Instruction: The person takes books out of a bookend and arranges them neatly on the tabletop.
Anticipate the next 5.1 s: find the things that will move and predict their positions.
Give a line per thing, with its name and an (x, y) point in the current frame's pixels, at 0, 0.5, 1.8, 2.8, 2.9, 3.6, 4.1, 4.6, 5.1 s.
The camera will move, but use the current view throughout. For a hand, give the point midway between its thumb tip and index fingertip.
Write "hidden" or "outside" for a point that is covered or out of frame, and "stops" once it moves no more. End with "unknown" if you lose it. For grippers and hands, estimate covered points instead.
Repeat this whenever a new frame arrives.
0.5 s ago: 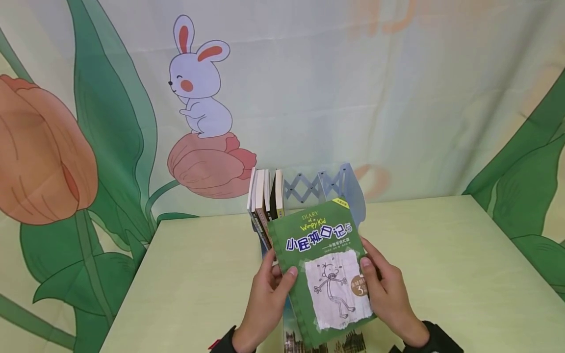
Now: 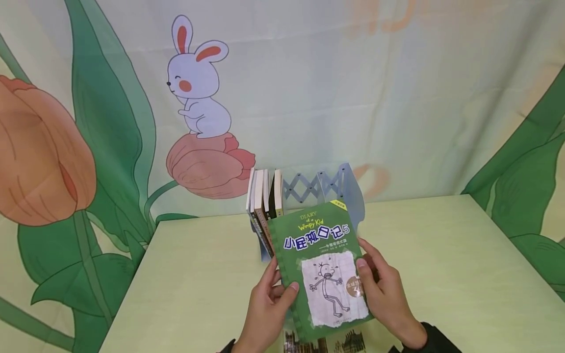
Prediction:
green Diary of a Wimpy Kid book: (321, 271) (322, 272) (326, 288) (323, 303) (323, 304) (322, 312) (322, 317) (321, 321) (321, 322)
left hand: (283, 255) (279, 254) (284, 266) (283, 280) (282, 280) (283, 290) (284, 294) stops
right hand: (342, 241) (340, 245) (341, 261) (337, 276) (336, 276) (335, 283) (333, 287) (332, 290) (331, 292)

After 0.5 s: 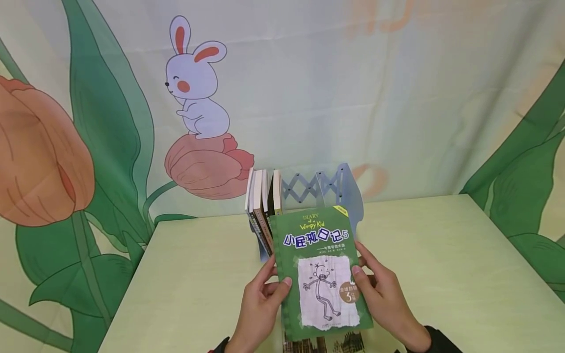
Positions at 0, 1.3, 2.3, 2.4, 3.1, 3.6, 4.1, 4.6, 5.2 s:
green Diary of a Wimpy Kid book: (320, 272) (325, 288) (322, 303) (322, 304) (321, 312) (321, 317) (320, 321) stops
left hand: (278, 254) (282, 266) (282, 280) (281, 281) (282, 290) (283, 294) (282, 297) stops
right hand: (339, 245) (340, 261) (336, 276) (335, 276) (333, 283) (331, 287) (331, 290) stops

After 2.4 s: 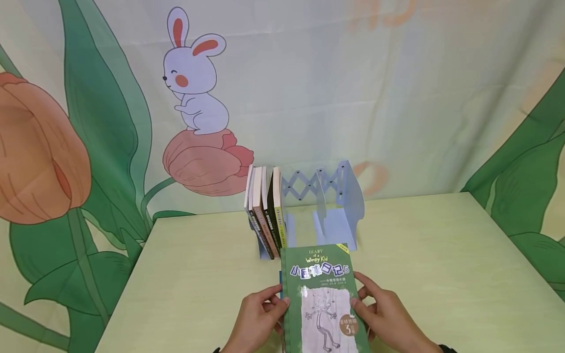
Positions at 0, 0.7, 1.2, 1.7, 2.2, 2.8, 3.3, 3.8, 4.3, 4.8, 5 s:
green Diary of a Wimpy Kid book: (322, 303) (321, 311) (321, 316) (320, 319) stops
left hand: (281, 279) (282, 289) (282, 293) (282, 296) (282, 297) (282, 298) (282, 298) (280, 295) (281, 289) (286, 281) (286, 277)
right hand: (335, 275) (333, 281) (331, 286) (331, 289) (330, 290) (330, 290) (331, 292) (333, 289) (331, 286) (326, 283) (325, 283)

